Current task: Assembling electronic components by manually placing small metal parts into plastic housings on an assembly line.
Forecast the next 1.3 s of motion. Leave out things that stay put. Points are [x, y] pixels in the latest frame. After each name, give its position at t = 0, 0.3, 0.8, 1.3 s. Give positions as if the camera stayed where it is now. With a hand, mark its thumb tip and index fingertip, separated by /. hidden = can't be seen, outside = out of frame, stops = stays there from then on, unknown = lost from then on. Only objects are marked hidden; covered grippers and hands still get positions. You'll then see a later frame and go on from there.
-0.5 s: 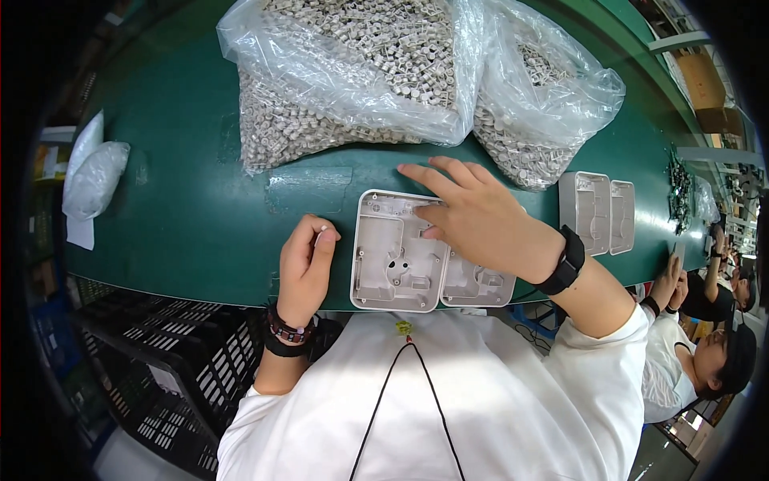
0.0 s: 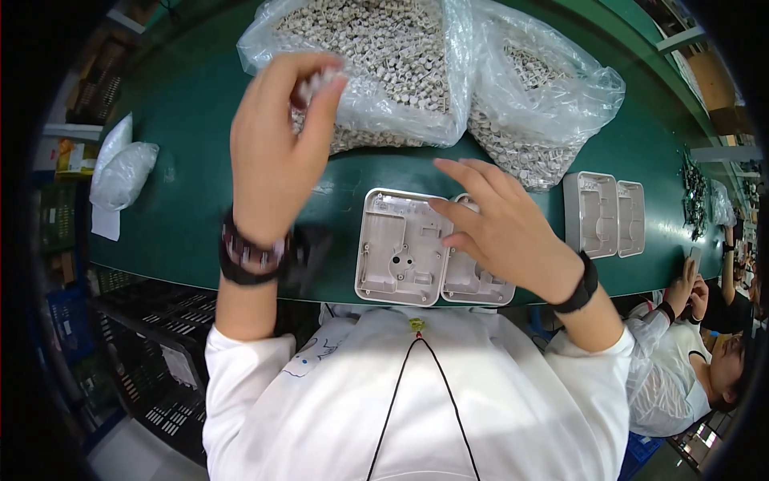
white plastic housing: [402, 248] [402, 248] [414, 240] [485, 240]
white plastic housing: [477, 262] [477, 262] [493, 248] [555, 235]
left hand: [342, 89]/[339, 70] [359, 101]/[354, 70] [370, 257]/[354, 222] [433, 278]/[425, 223]
right hand: [457, 244]/[444, 209] [552, 250]/[562, 219] [507, 278]/[523, 243] [550, 258]/[571, 240]

